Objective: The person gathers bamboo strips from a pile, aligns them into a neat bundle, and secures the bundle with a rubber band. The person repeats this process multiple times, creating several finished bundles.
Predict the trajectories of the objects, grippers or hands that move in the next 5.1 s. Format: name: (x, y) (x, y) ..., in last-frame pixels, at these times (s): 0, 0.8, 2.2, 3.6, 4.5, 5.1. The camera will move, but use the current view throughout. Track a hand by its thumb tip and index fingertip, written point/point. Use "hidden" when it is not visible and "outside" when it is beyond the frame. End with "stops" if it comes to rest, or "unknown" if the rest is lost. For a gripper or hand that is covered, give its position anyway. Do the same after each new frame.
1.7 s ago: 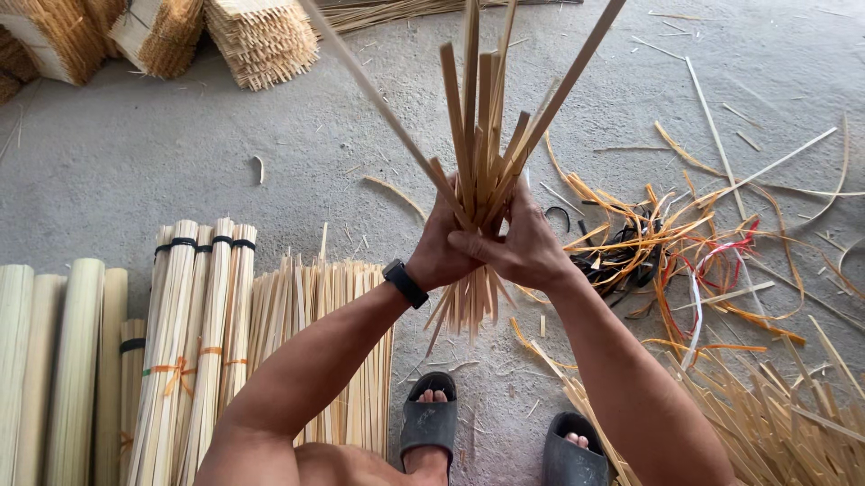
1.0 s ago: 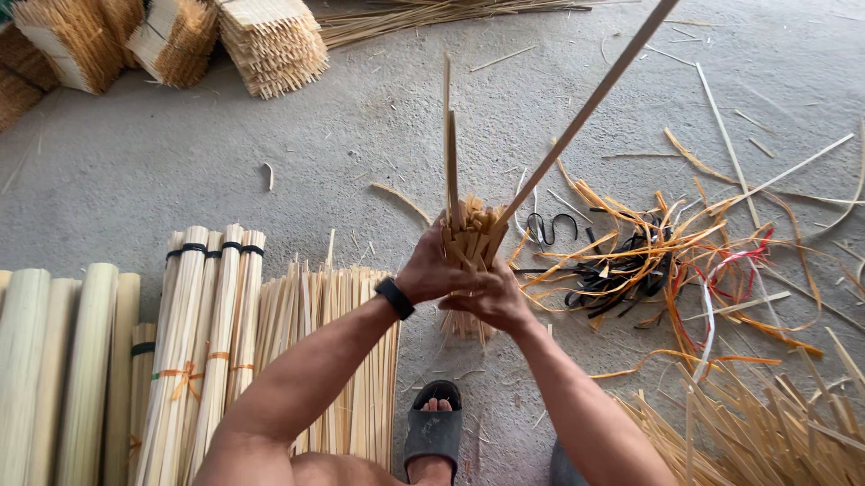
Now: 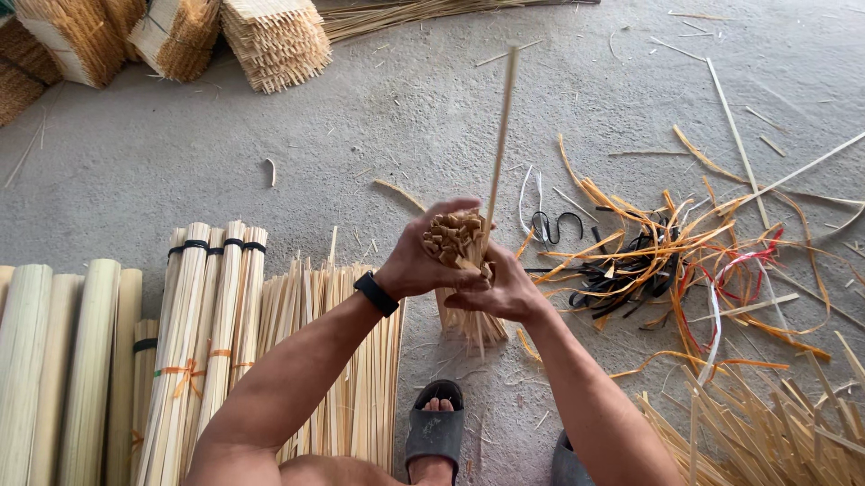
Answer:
bundle of bamboo strips: (462, 267) (471, 271) (561, 259) (670, 282) (584, 294) (603, 332)
left hand: (479, 280)/(473, 199) (493, 286)/(490, 205) (510, 357)/(522, 339) (618, 371)/(637, 350) (559, 367)/(550, 360) (592, 395)/(584, 385)
right hand: (448, 302)/(451, 247) (456, 305)/(464, 252) (550, 239)/(547, 227) (639, 297)/(650, 293) outside outside

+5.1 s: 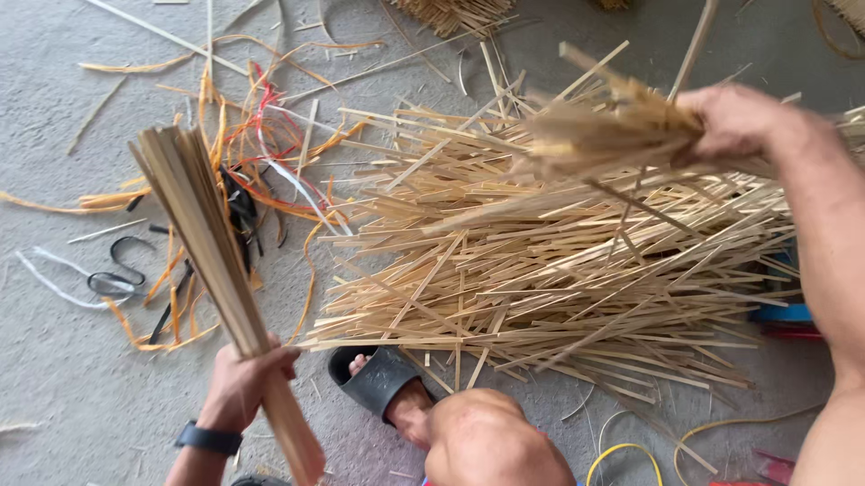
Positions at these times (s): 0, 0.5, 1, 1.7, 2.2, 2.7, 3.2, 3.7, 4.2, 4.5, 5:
bundle of bamboo strips: (236, 311) (211, 311) (216, 311) (145, 310) (128, 351) outside outside outside (20, 456) (66, 434) (82, 430)
handful of loose bamboo strips: (676, 132) (575, 184) (593, 155) (165, 180) (40, 345) hidden hidden hidden hidden hidden hidden
left hand: (293, 351)/(285, 350) (296, 351)/(283, 349) (295, 347)/(283, 343) (227, 304)/(198, 264) (151, 310)/(164, 295) outside (91, 451)/(60, 428) (55, 450)/outside (110, 426)/(51, 413) (137, 420)/(104, 411) (200, 456)/(181, 447)
right hand: (681, 165)/(660, 149) (556, 201)/(535, 166) (569, 157)/(577, 166) (289, 219)/(304, 215) (228, 381)/(189, 293) (298, 331)/(234, 222) outside outside outside outside outside/(4, 467)

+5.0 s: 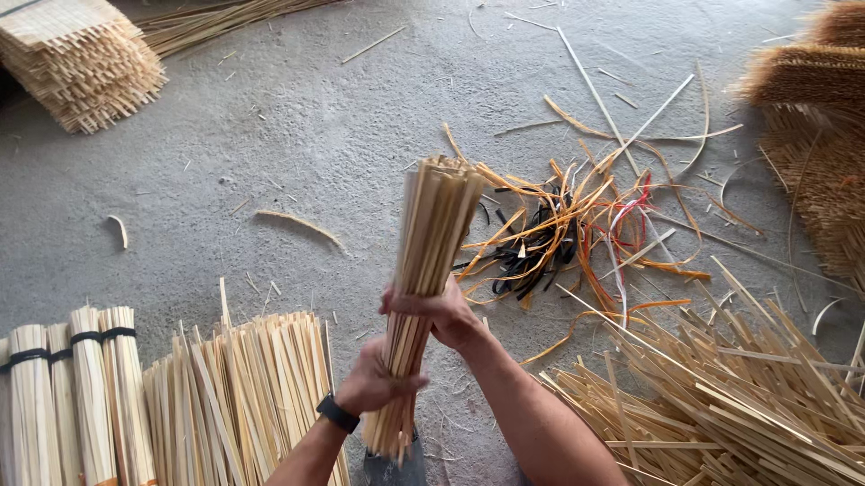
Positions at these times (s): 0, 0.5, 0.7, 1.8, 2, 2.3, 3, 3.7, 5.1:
bundle of bamboo strips: (416, 297) (451, 326) (445, 322) (443, 333) (444, 320) (434, 347) (422, 355) (403, 346) (402, 351)
orange tying strip: (545, 352) (545, 352) (545, 352) (545, 352) (545, 352) (545, 352) (545, 352) (465, 306) (374, 353)
left hand: (424, 378)/(414, 358) (439, 441)/(442, 415) (437, 426)/(440, 403) (431, 433)/(427, 409) (421, 403)/(412, 390) (424, 443)/(422, 426) (425, 428)/(413, 414) (410, 402)/(404, 384) (404, 394)/(398, 376)
right hand: (398, 307)/(393, 281) (453, 305)/(440, 285) (434, 294)/(435, 280) (425, 312)/(428, 306) (427, 305)/(429, 306) (430, 310)/(433, 302) (400, 337)/(403, 338) (477, 332)/(478, 334) (420, 353)/(426, 334)

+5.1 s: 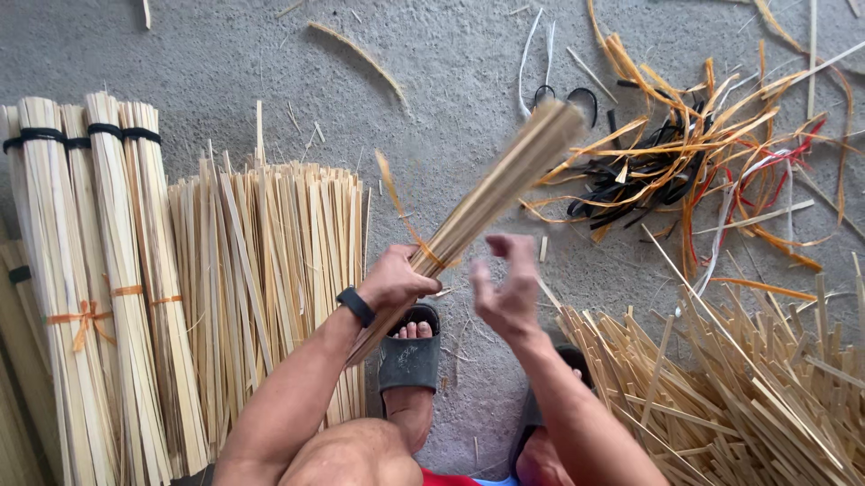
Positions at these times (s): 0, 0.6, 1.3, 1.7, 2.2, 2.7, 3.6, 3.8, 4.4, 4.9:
bundle of bamboo strips: (446, 246) (447, 249) (460, 235) (452, 255) (424, 266) (418, 263) (422, 258) (423, 260) (426, 279) (432, 286)
orange tying strip: (422, 246) (436, 264) (445, 264) (429, 278) (425, 283) (421, 288) (412, 289) (412, 287) (431, 280) (433, 288)
left hand: (437, 291)/(433, 268) (441, 283)/(427, 264) (440, 267)/(415, 239) (428, 287)/(421, 285) (413, 277)/(400, 263) (406, 285)/(406, 267) (408, 281)/(409, 271) (409, 282)/(407, 271) (401, 270)/(405, 265) (401, 261)/(410, 266)
right hand: (472, 260)/(484, 241) (446, 278)/(455, 281) (437, 255)/(423, 270) (416, 293)/(426, 311) (405, 277)/(410, 291) (417, 270)/(419, 273) (418, 278)/(411, 273) (430, 280)/(429, 278) (445, 272)/(452, 284) (457, 253)/(460, 271)

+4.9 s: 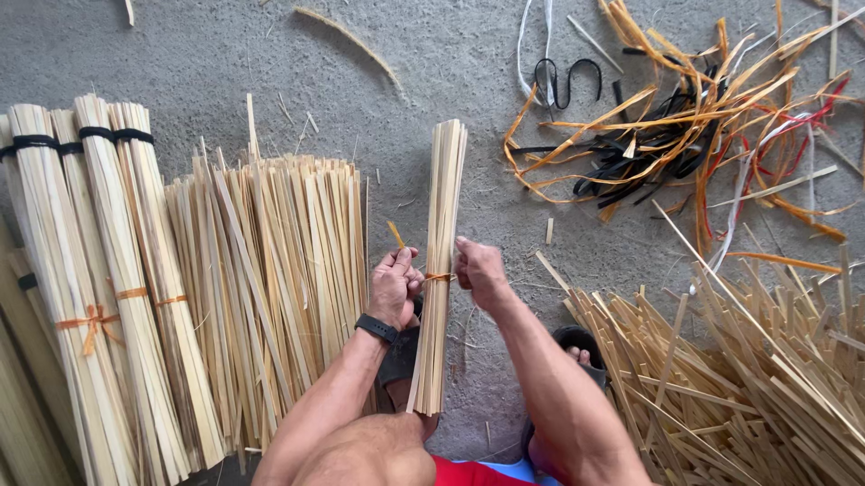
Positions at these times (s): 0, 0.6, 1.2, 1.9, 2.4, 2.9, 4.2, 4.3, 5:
orange tying strip: (437, 277) (434, 256) (443, 258) (436, 263) (430, 267) (434, 272) stops
left hand: (404, 250)/(413, 254) (434, 270)/(443, 265) (431, 268)/(439, 256) (428, 262)/(428, 263) (439, 275)/(431, 271) (430, 268)/(428, 265) (436, 264)/(433, 263) (426, 262)/(424, 263) (427, 264)/(431, 268)
right hand: (460, 239)/(464, 257) (426, 276)/(423, 264) (441, 265)/(439, 274) (443, 267)/(444, 249) (444, 261)/(449, 262) (449, 267)/(446, 267) (449, 258)/(454, 255) (452, 257)/(456, 254) (451, 254)/(460, 262)

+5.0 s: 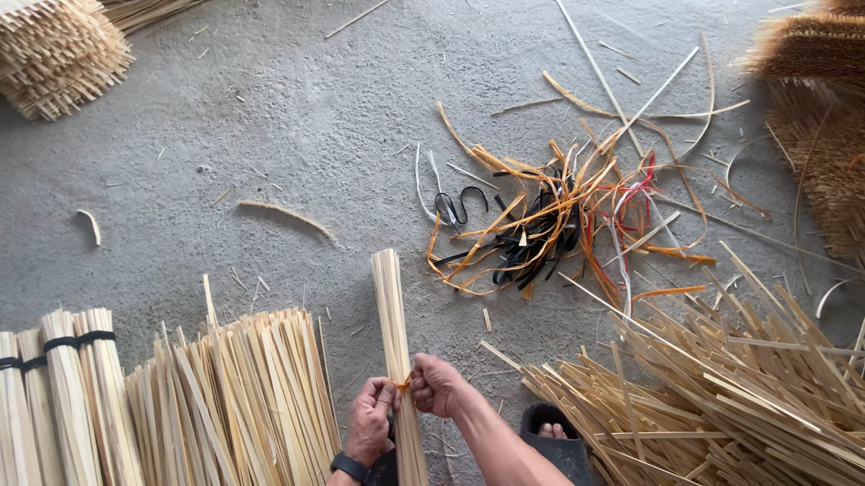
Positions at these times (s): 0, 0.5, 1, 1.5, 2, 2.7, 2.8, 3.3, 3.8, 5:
bundle of bamboo strips: (400, 378) (411, 376) (462, 327) (467, 237) (388, 207) (357, 235) (364, 231) (337, 234) (330, 241) (488, 230)
orange tying strip: (403, 383) (410, 382) (453, 367) (432, 322) (337, 289) hidden hidden hidden (332, 291) hidden
left hand: (392, 383)/(397, 386) (433, 437)/(408, 412) (447, 460)/(446, 445) (442, 383)/(434, 369) (391, 292)/(364, 256) (379, 256)/(371, 231) (379, 257)/(371, 228) (385, 234)/(373, 206) (385, 222)/(362, 197) (480, 269)/(464, 238)
right hand: (413, 367)/(422, 372) (399, 355)/(427, 346) (443, 316)/(446, 308) (427, 259)/(430, 242) (317, 232)/(322, 195) (319, 265)/(317, 239) (322, 262)/(320, 236) (320, 251)/(317, 162) (340, 213)/(343, 189) (469, 233)/(493, 195)

